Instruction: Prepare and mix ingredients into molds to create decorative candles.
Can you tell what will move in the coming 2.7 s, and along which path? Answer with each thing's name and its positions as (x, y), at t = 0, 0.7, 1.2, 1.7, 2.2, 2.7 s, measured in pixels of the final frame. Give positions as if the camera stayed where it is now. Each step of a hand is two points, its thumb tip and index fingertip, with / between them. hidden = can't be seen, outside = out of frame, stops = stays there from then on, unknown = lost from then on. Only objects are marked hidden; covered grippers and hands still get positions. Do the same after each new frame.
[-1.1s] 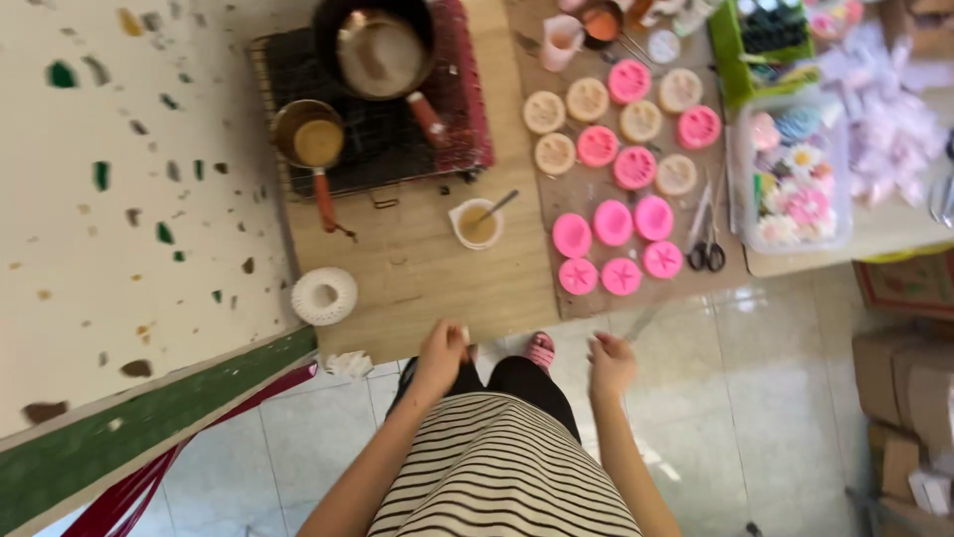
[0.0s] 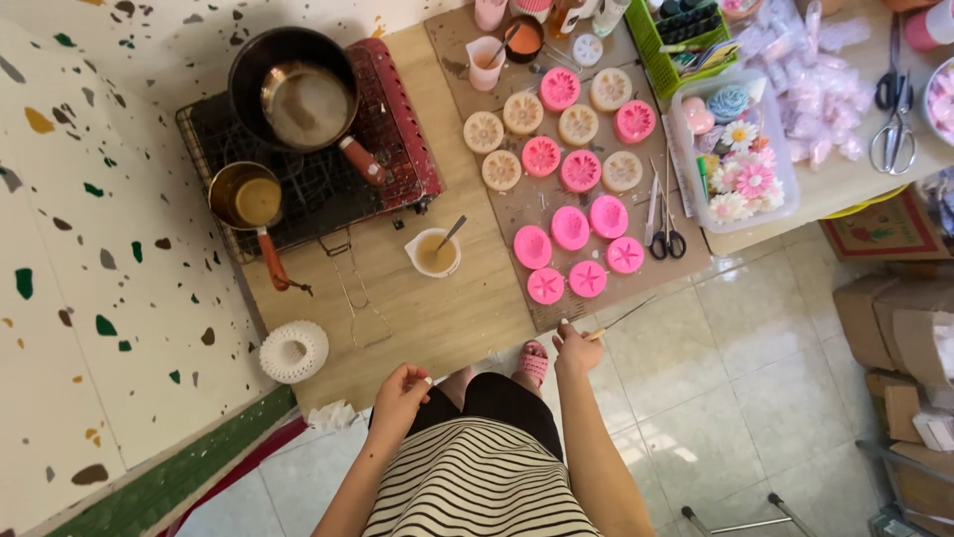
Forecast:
small knife with wooden handle: (617, 319) (676, 197) (608, 29) (637, 31) (675, 211) (672, 199)
left hand: (427, 381)/(427, 379) (420, 433)/(414, 428) unknown
right hand: (566, 321)/(581, 330) (651, 217)/(656, 220) (616, 48)/(630, 47) (631, 54)/(646, 58) (675, 245)/(685, 230) (675, 235)/(680, 229)

